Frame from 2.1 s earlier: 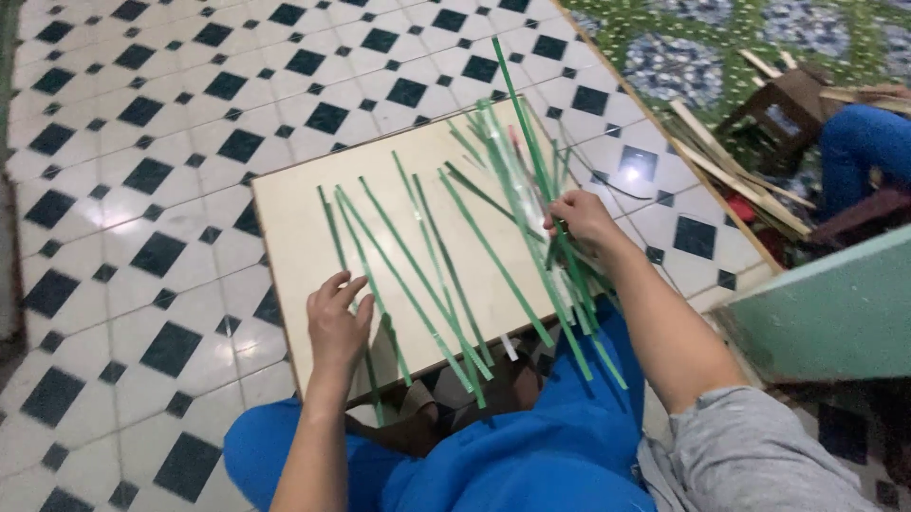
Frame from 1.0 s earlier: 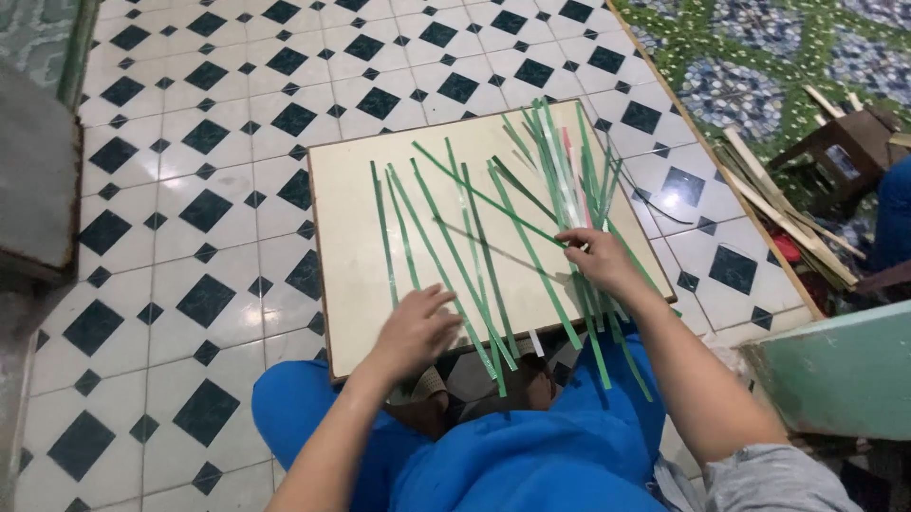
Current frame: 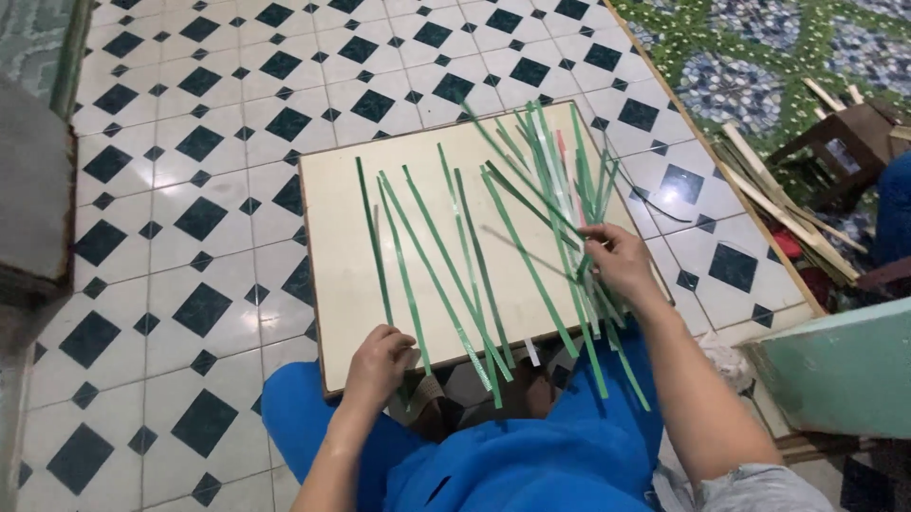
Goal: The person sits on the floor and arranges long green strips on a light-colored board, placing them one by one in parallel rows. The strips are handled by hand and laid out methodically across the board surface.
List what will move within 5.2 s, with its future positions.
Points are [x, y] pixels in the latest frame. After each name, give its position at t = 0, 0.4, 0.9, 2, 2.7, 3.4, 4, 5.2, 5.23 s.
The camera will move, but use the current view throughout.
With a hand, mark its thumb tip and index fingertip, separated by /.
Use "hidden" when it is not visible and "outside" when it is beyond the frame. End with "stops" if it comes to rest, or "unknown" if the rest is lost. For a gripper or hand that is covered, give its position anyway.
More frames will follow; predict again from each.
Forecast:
dark green strip: [382, 277] [385, 285] [391, 294] [377, 290] stops
long green strip: [558, 213] [559, 222] [571, 216] [548, 257] [545, 243] [548, 260] [534, 266] stops
left hand: [408, 350]/[412, 342] [482, 340]/[489, 326] [477, 319]/[472, 301] [380, 326]/[371, 318] [441, 322]/[442, 308] [462, 300]/[457, 278] [503, 305]/[492, 273] [517, 309]/[520, 294] [526, 313]/[530, 299]
right hand: [583, 247]/[575, 233] [588, 252]/[580, 237] [601, 259]/[594, 243] [567, 276]/[561, 265] [560, 255]/[547, 239] [552, 273]/[549, 253] [573, 252]/[571, 248] [614, 244]/[619, 248] [620, 245]/[625, 249]

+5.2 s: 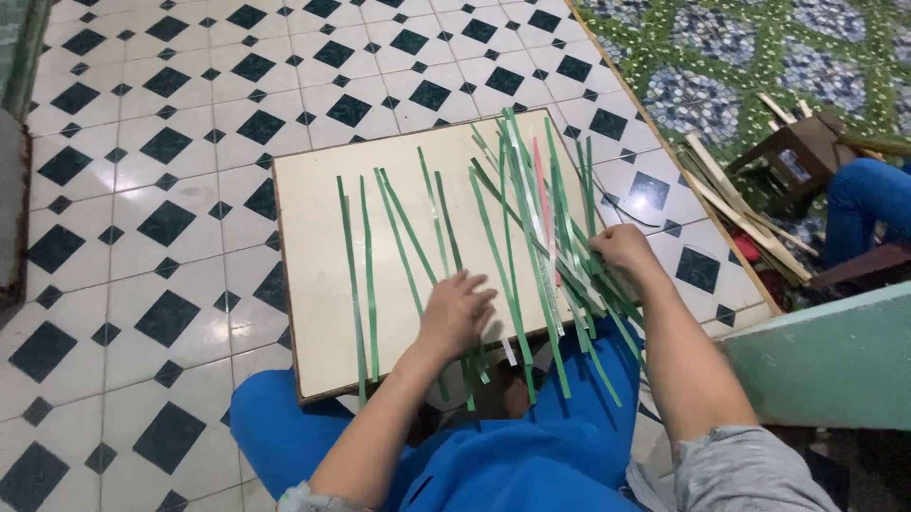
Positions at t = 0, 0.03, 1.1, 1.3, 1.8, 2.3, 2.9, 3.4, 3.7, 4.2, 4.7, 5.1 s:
long green strip: [592, 242] [594, 242] [581, 248] [578, 241] [585, 172] [397, 287] [386, 289] [385, 286] stops
left hand: [495, 312]/[498, 297] [504, 315]/[508, 302] [394, 279]/[390, 265] [386, 282]/[382, 268] [345, 281]/[341, 268] [370, 296]/[363, 284] [358, 298]/[364, 286] [339, 289]/[345, 275] [335, 282]/[341, 280] [337, 278]/[343, 277] [364, 285]/[368, 280] [357, 294]/[360, 292]
right hand: [588, 247]/[592, 251] [593, 248]/[598, 252] [565, 245]/[573, 247] [564, 242]/[570, 244] [581, 191]/[581, 180] [397, 307]/[395, 284] [393, 314]/[384, 301] [390, 307]/[390, 304] [387, 302]/[387, 301] [389, 302]/[384, 301] [412, 298]/[413, 299] [394, 287]/[399, 300]

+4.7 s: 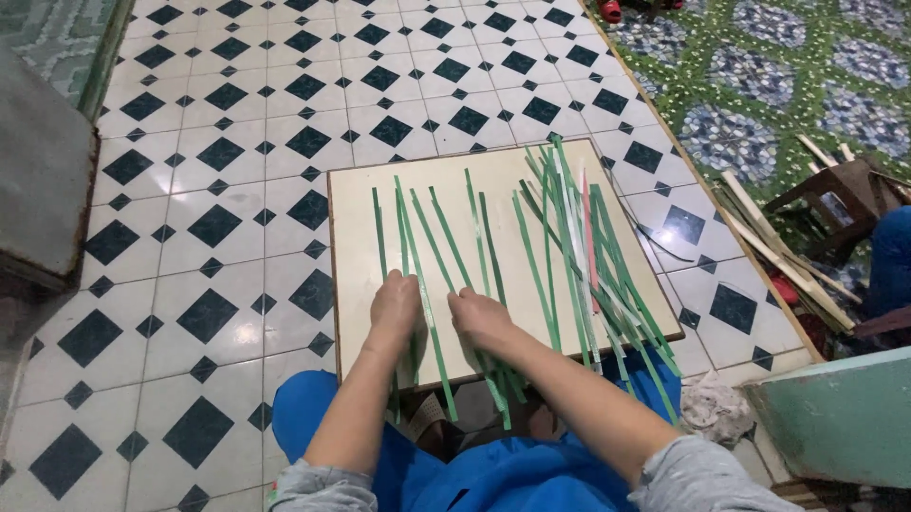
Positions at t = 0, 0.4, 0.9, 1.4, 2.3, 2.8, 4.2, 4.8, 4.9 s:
green strip: [455, 296] [440, 295] [439, 294] stops
green strip: [471, 290] [471, 290] [471, 294] [452, 300] [442, 298] stops
long light green strip: [488, 294] [488, 294] [488, 294] [488, 294] [488, 294] [487, 295] [456, 297] stops
short dark green strip: [501, 289] [501, 289] [501, 289] [501, 289] [501, 289] [501, 289] [476, 285] stops
left hand: [409, 296]/[412, 292] [403, 304]/[405, 303] [427, 307]/[429, 306] [417, 312]/[419, 309] [426, 308]/[430, 312] [414, 321]/[415, 316] [399, 326]/[398, 308] [371, 328]/[366, 313] [339, 328]/[335, 316]
right hand: [455, 312]/[455, 314] [439, 300]/[442, 313] [465, 302]/[468, 305] [453, 302]/[455, 308] [439, 299]/[446, 309] [468, 289]/[469, 283] [471, 276]/[471, 283] [523, 269]/[528, 270] [532, 274]/[537, 282]

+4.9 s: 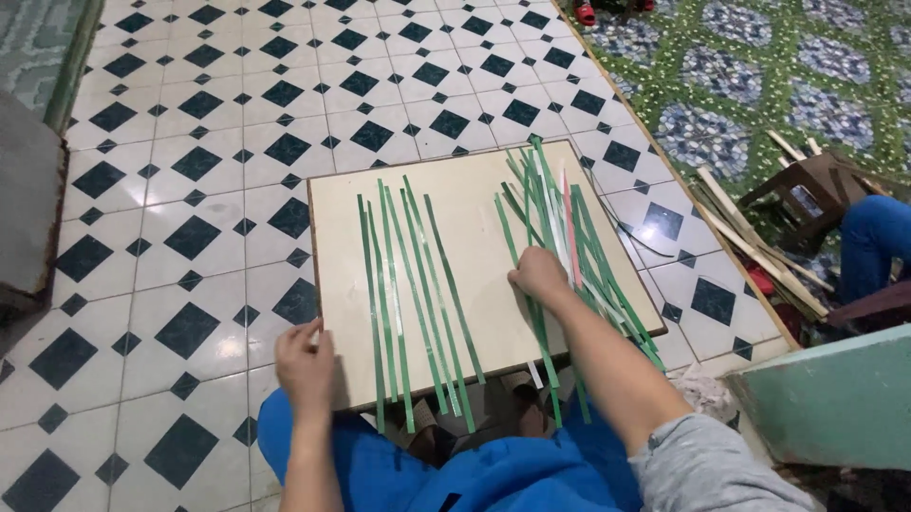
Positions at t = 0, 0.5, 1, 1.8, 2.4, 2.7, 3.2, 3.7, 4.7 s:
green strip: [524, 287] [528, 284] [494, 279] [473, 284] stops
long curved green strip: hidden hidden hidden hidden hidden hidden [565, 260] [588, 250] [496, 285]
left hand: [324, 336]/[319, 323] [289, 353]/[287, 341] [286, 356]/[284, 344] [293, 353]/[292, 341] [296, 356]/[295, 343] [291, 358]/[288, 346] [297, 356]/[294, 343] stops
right hand: [516, 274]/[521, 281] [523, 273]/[530, 274] [490, 257]/[488, 247] [470, 278]/[479, 284] [514, 283]/[522, 284] [542, 266]/[539, 271] [549, 258]/[551, 258] [594, 229]/[596, 234] [487, 260]/[481, 266]

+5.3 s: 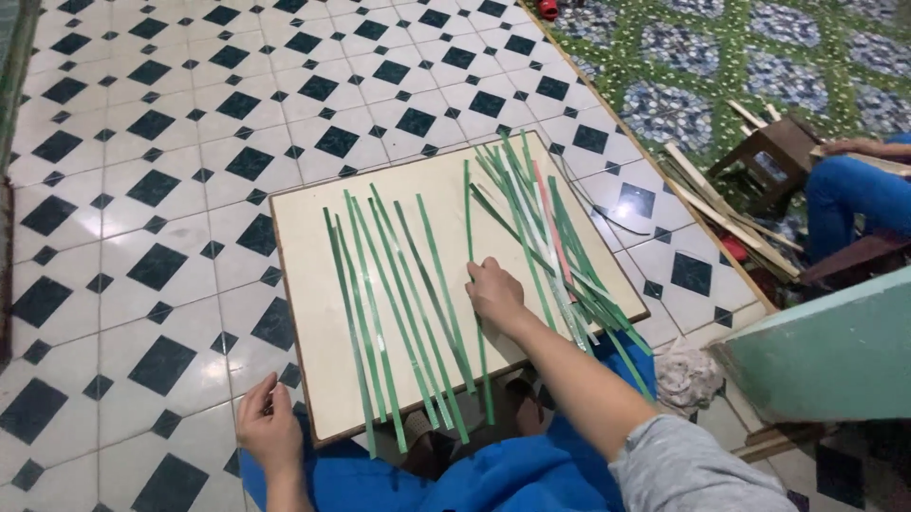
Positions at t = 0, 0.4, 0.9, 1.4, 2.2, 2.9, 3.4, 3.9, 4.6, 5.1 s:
long green strip: hidden hidden [549, 274] [526, 236] [459, 288] stops
long curved green strip: [475, 289] [513, 287] [502, 282] stops
long green strip: hidden hidden hidden hidden hidden hidden hidden [587, 274] [594, 269] [603, 262]
left hand: [277, 387]/[272, 374] [275, 386]/[271, 374] [276, 387]/[272, 374] [278, 384]/[275, 370] [282, 384]/[279, 370] [448, 327]/[446, 295] [460, 331]/[450, 298] [458, 332]/[447, 303] [455, 326]/[447, 295] [447, 320]/[437, 289]
right hand: [474, 282]/[479, 286] [514, 262]/[511, 274] [534, 258]/[539, 257] [516, 229]/[514, 216] [459, 272]/[456, 290] [456, 289]/[451, 299] [482, 287]/[477, 276] [582, 277]/[587, 278] [590, 268]/[597, 261] [601, 263]/[602, 257]

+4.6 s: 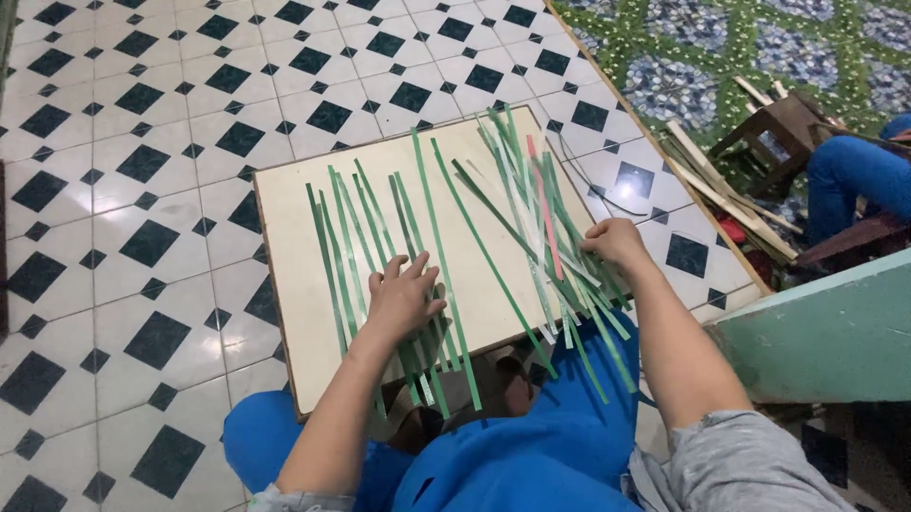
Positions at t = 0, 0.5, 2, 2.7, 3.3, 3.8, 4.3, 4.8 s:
long curved green strip: [487, 260] [487, 260] [487, 260] [487, 260] [487, 260] [475, 267] [467, 269] [465, 263]
long green strip: [587, 249] [594, 242] [471, 266] [455, 262] stops
left hand: [441, 304]/[435, 273] [433, 297]/[424, 267] [460, 296]/[449, 266] [460, 296]/[446, 266] [280, 361]/[267, 343] [280, 370]/[273, 354] stops
right hand: [582, 248]/[590, 240] [593, 243]/[594, 236] [471, 297]/[475, 281] [465, 293]/[461, 285] [512, 276]/[509, 271] [490, 284]/[483, 297] [484, 286]/[484, 291] [550, 257]/[545, 246]

